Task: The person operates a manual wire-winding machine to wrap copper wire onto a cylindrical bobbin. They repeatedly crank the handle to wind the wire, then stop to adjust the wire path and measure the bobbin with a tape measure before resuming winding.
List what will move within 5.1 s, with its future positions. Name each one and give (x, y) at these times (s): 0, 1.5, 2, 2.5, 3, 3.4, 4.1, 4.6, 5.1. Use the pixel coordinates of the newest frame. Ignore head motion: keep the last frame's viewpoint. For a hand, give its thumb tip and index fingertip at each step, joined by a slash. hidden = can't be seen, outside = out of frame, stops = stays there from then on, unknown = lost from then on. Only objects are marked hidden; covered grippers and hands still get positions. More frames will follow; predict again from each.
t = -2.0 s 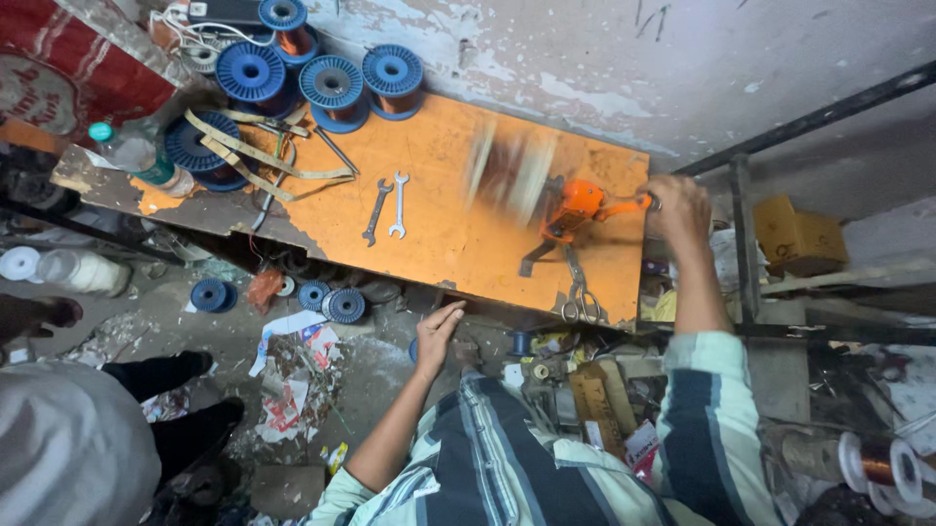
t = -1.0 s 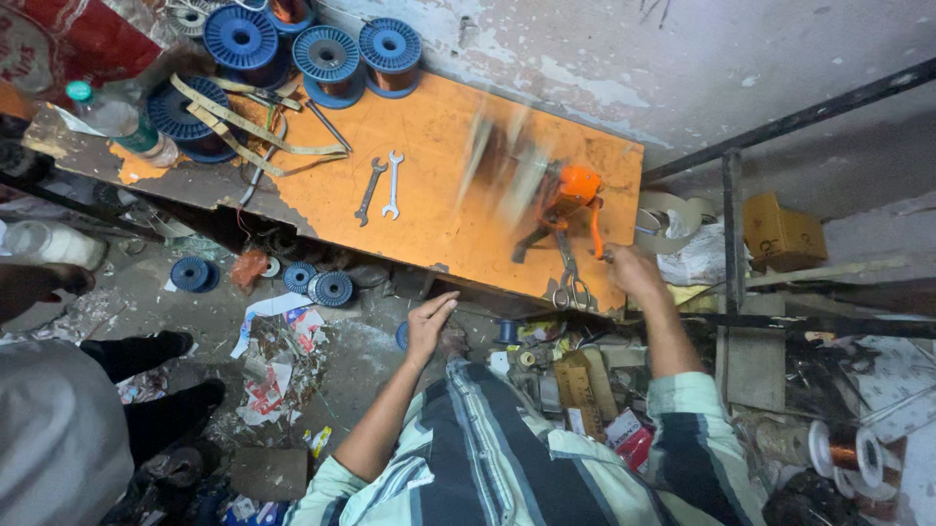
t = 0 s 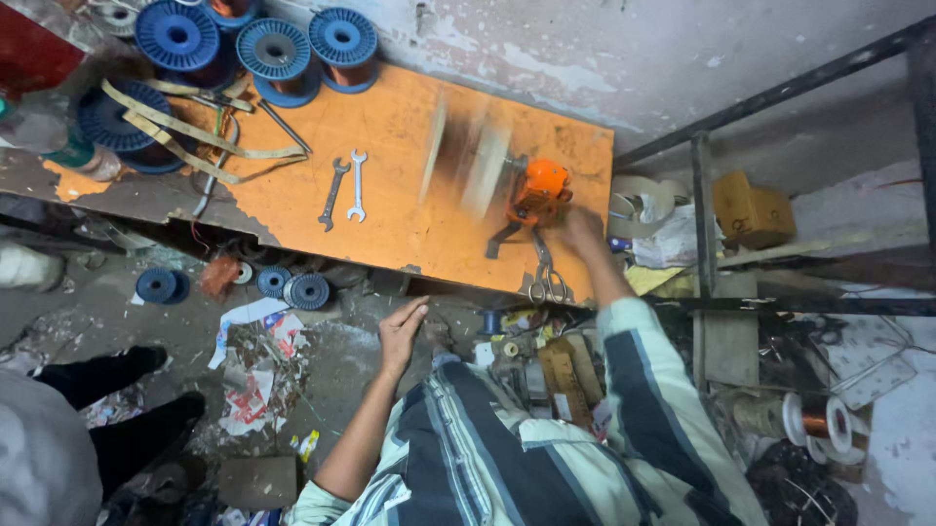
orange crank handle with black grip: (563, 213) (558, 217) (586, 174) (567, 190) (569, 218) (590, 166) (560, 215) (555, 224) (540, 232)
winding arm with white bobbins and copper coil: (467, 158) (472, 146) (457, 152) (467, 134) (458, 152) (472, 143) (457, 166) (466, 165) (458, 132)
left hand: (424, 311)/(425, 300) (423, 308)/(424, 296) (423, 301)/(424, 290) (420, 307)/(423, 295) (419, 305)/(422, 293) (421, 298)/(424, 289) (423, 286)/(429, 279) (424, 291)/(431, 284) (422, 340)/(424, 335)
right hand: (554, 220)/(555, 215) (558, 244)/(559, 234) (604, 168)/(602, 151) (552, 191)/(556, 178) (593, 247)/(581, 228) (605, 159)/(599, 146) (548, 218)/(554, 210) (553, 249)/(560, 234) (440, 271)/(434, 250)

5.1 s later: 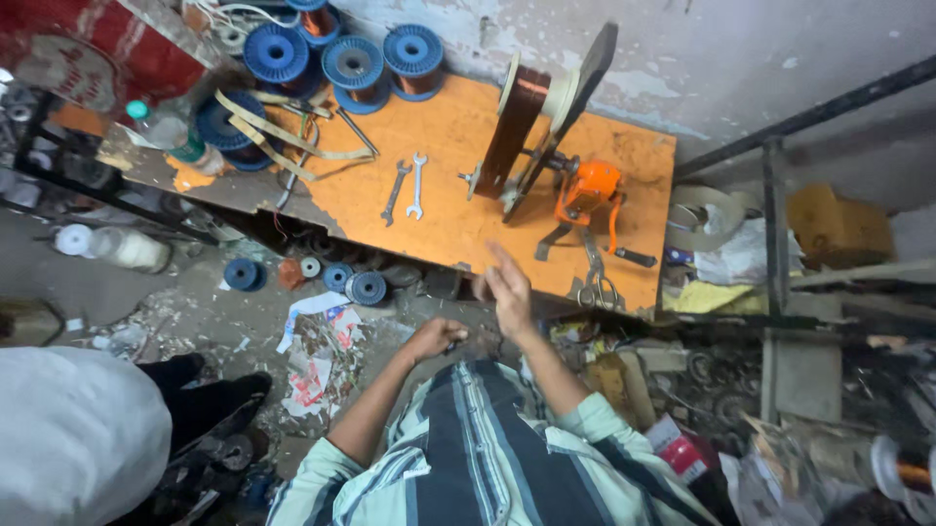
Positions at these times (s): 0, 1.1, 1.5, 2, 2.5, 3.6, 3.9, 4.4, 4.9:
winding arm with white bobbins and copper coil: (525, 137) (511, 158) (519, 155) (518, 153) (523, 144) (527, 151) (522, 151) (509, 145) (506, 143)
left hand: (463, 336)/(466, 333) (477, 237)/(460, 201) (477, 243)/(459, 204) (477, 237)/(460, 200) (462, 269)/(469, 268) (408, 150)/(415, 147) (407, 148)/(411, 149) (433, 165)/(434, 161) (452, 202)/(447, 192)
right hand: (490, 271)/(487, 250) (526, 225)/(523, 211) (494, 176)/(508, 163) (490, 168)/(495, 173) (499, 171)/(504, 178) (496, 183)/(506, 190) (495, 180)/(503, 188) (490, 174)/(498, 177) (486, 176)/(493, 179)

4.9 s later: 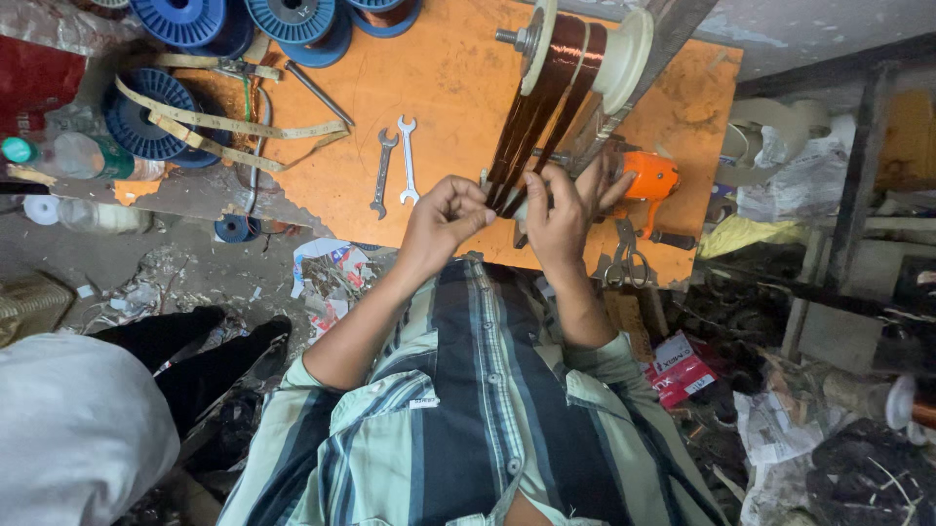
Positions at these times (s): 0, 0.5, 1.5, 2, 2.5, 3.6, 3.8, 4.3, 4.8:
winding arm with white bobbins and copper coil: (550, 121) (545, 126) (548, 125) (544, 107) (547, 104) (528, 105) (542, 105) (561, 107) (557, 111)
large metal scissors: (627, 254) (627, 254) (627, 254) (627, 254) (627, 254) (617, 240) (621, 253) (581, 300) (544, 266)
left hand: (489, 213)/(480, 199) (481, 196)/(467, 189) (516, 198)/(512, 187) (521, 180)/(513, 173) (518, 185)/(511, 177) (507, 184)/(519, 166) (511, 179)/(511, 168) (523, 178)/(521, 164) (523, 184)/(520, 172)
right hand: (529, 174)/(536, 173) (539, 176)/(536, 170) (539, 199)/(534, 191) (547, 209)/(548, 200) (543, 188)/(547, 176) (601, 262)/(611, 251) (613, 277)/(622, 276) (592, 338)/(580, 349) (554, 321)/(543, 312)

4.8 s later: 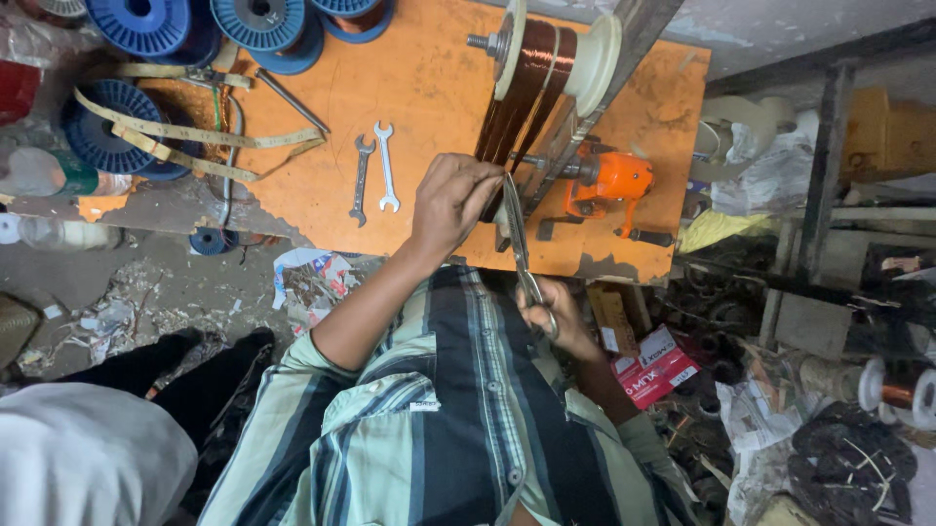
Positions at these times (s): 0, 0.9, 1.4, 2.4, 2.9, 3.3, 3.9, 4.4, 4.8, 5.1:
orange crank handle with black grip: (627, 226) (627, 226) (614, 217) (664, 237) (674, 234) (697, 232) (696, 123) (658, 152) (644, 210) (672, 222)
winding arm with white bobbins and copper coil: (529, 108) (499, 106) (499, 106) (561, 110) (546, 115) (537, 158) (524, 109) (522, 98) (522, 105) (537, 119)
large metal scissors: (524, 263) (630, 257) (639, 234) stops
left hand: (498, 180)/(495, 168) (392, 167)/(397, 148) (461, 247)/(451, 221) (494, 340)/(500, 325) (483, 328)/(490, 315) (485, 308)/(493, 297) (487, 289)/(494, 277) (489, 298)/(494, 286) (489, 311)/(496, 296) (492, 308)/(499, 294)
right hand: (534, 317)/(525, 309) (621, 293)/(624, 286) (603, 237)/(618, 224) (651, 244)/(659, 224) (686, 218)/(684, 193) (718, 173)/(735, 172) (721, 76)/(728, 84) (641, 143)/(648, 137) (640, 209)/(645, 199) (696, 217)/(683, 202)

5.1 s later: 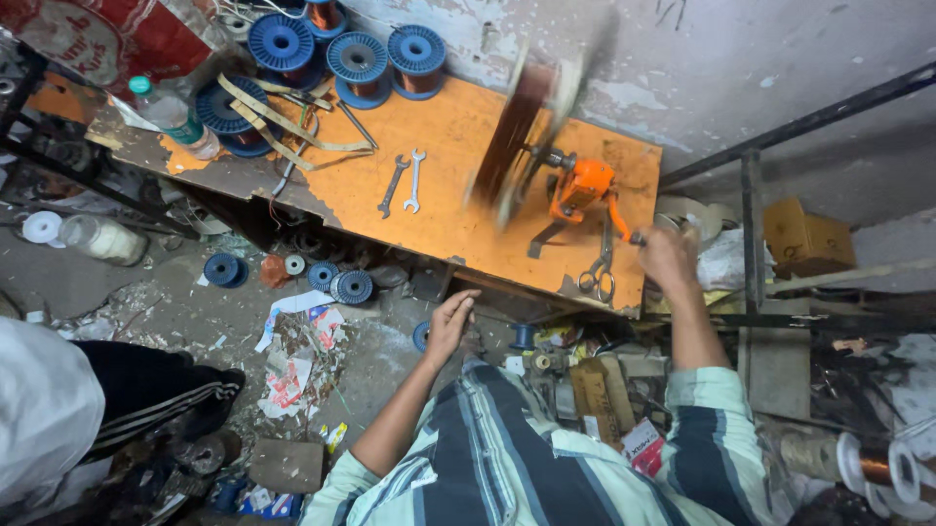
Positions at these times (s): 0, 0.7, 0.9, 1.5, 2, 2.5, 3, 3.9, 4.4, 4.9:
orange crank handle with black grip: (620, 224) (628, 172) (615, 203) (623, 220) (638, 172) (604, 217) (638, 191) (601, 227) (638, 186) (618, 193)
winding arm with white bobbins and copper coil: (524, 140) (526, 143) (527, 153) (515, 154) (516, 162) (527, 132) (523, 151) (526, 140) (515, 152) (522, 146)
right hand: (645, 246)/(635, 235) (635, 170)/(637, 164) (612, 210)/(616, 204) (646, 244)/(637, 233) (642, 170)/(645, 159) (597, 235)/(605, 231) (657, 200)/(651, 185) (602, 247)/(602, 240) (657, 178)/(660, 169) (615, 188)/(617, 182)

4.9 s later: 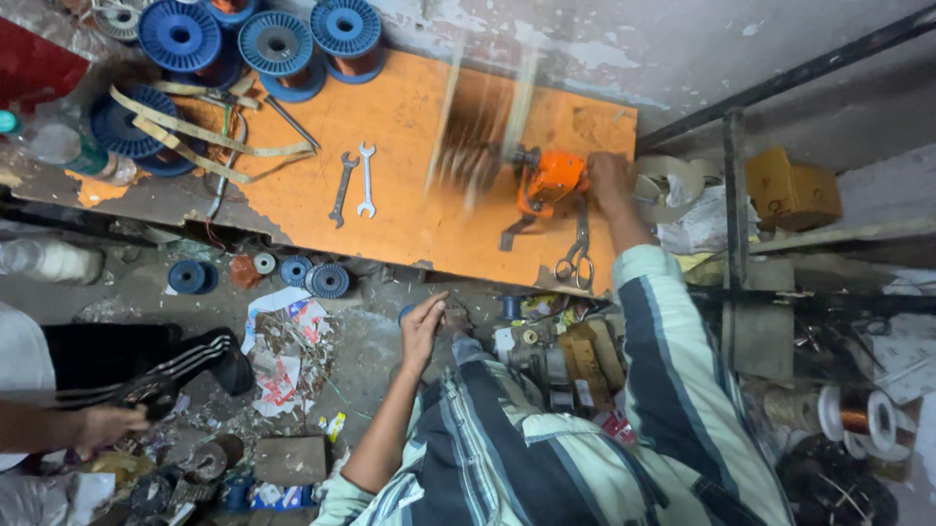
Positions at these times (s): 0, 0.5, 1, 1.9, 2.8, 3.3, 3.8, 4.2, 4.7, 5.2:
orange crank handle with black grip: (589, 172) (581, 214) (607, 151) (591, 210) (579, 195) (590, 201) (600, 147) (580, 186) (571, 208) (583, 228)
winding arm with white bobbins and copper coil: (480, 129) (470, 147) (476, 139) (479, 135) (483, 117) (467, 143) (468, 147) (482, 138) (487, 128) (487, 136)
right hand: (586, 167)/(588, 159) (593, 235)/(591, 223) (627, 139)/(621, 129) (607, 234)/(604, 217) (578, 194)/(582, 195) (617, 222)/(609, 205) (615, 130)/(612, 126) (577, 179)/(582, 179) (569, 223)/(577, 216) (466, 287)/(470, 266)

